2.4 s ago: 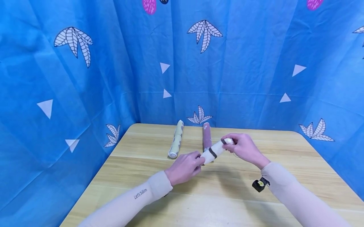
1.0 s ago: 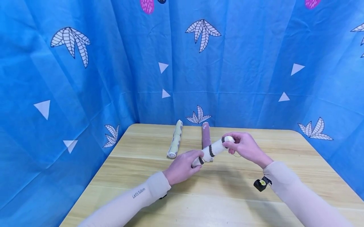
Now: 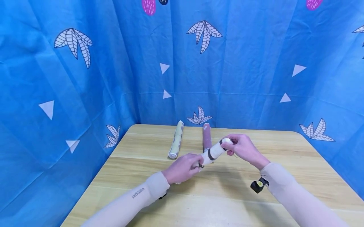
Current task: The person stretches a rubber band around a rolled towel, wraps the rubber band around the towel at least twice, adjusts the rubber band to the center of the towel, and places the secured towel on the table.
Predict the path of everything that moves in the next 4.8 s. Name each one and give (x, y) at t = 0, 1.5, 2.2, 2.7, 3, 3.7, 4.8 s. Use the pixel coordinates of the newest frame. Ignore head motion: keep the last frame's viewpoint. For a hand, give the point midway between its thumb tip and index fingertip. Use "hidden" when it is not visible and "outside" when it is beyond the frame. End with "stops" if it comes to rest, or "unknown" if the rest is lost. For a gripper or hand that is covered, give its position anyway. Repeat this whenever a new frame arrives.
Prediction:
white rolled towel with dark stripes: (202, 160) (194, 147) (193, 143) (190, 140) (190, 139) (189, 135) (189, 135)
left hand: (199, 167) (193, 144) (190, 142) (189, 139) (189, 137) (202, 134) (209, 130)
right hand: (221, 144) (221, 140) (221, 145) (222, 146) (221, 148) (227, 152) (233, 154)

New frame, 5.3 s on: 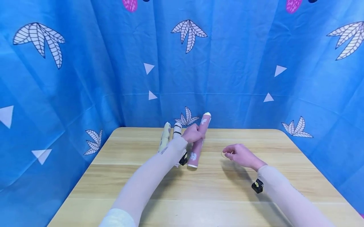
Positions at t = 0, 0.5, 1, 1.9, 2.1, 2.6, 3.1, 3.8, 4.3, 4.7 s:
pink rolled towel: (199, 140) (201, 144) (198, 150) (194, 159) (192, 160) (189, 161) (187, 160) (186, 159) (187, 162) (187, 163)
thin tan rubber band: (224, 155) (224, 155) (223, 155) hidden hidden (222, 160) (219, 165) (220, 152) (216, 151) (209, 156)
left hand: (200, 135) (205, 137) (205, 144) (206, 155) (205, 158) (200, 158) (197, 155) (197, 154) (200, 158) (202, 159)
right hand: (222, 154) (223, 157) (221, 157) (220, 156) (218, 155) (222, 164) (217, 162) (215, 154) (208, 154) (202, 159)

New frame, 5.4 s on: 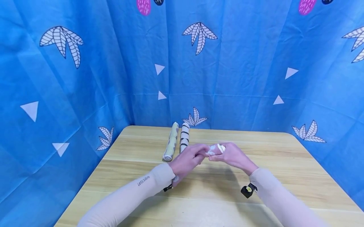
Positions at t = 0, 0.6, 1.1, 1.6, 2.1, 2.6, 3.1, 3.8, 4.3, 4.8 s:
pink rolled towel: (196, 161) (197, 169) (196, 170) (193, 171) (193, 170) (193, 169) (190, 166) (193, 169) stops
thin tan rubber band: (213, 155) (211, 153) (210, 151) (204, 153) (203, 159) (203, 160) hidden hidden hidden hidden
left hand: (205, 155) (204, 154) (203, 154) (203, 160) (201, 164) (202, 160) (201, 158) (205, 166) (199, 166) (203, 165)
right hand: (209, 156) (215, 145) (216, 139) (203, 149) (203, 160) (205, 159) (206, 153) stops

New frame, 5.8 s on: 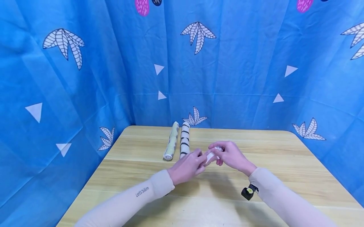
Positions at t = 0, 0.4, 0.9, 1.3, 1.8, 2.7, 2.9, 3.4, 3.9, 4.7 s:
pink rolled towel: (196, 165) (196, 165) (195, 164) (195, 162) (196, 162) (197, 162) (195, 163) (196, 160) stops

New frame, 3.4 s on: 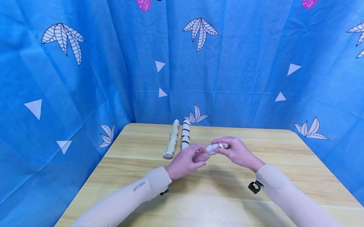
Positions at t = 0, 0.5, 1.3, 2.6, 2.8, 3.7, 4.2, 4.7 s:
left hand: (205, 158) (204, 160) (199, 159) (202, 156) (201, 159) (198, 158) (197, 155) (200, 159)

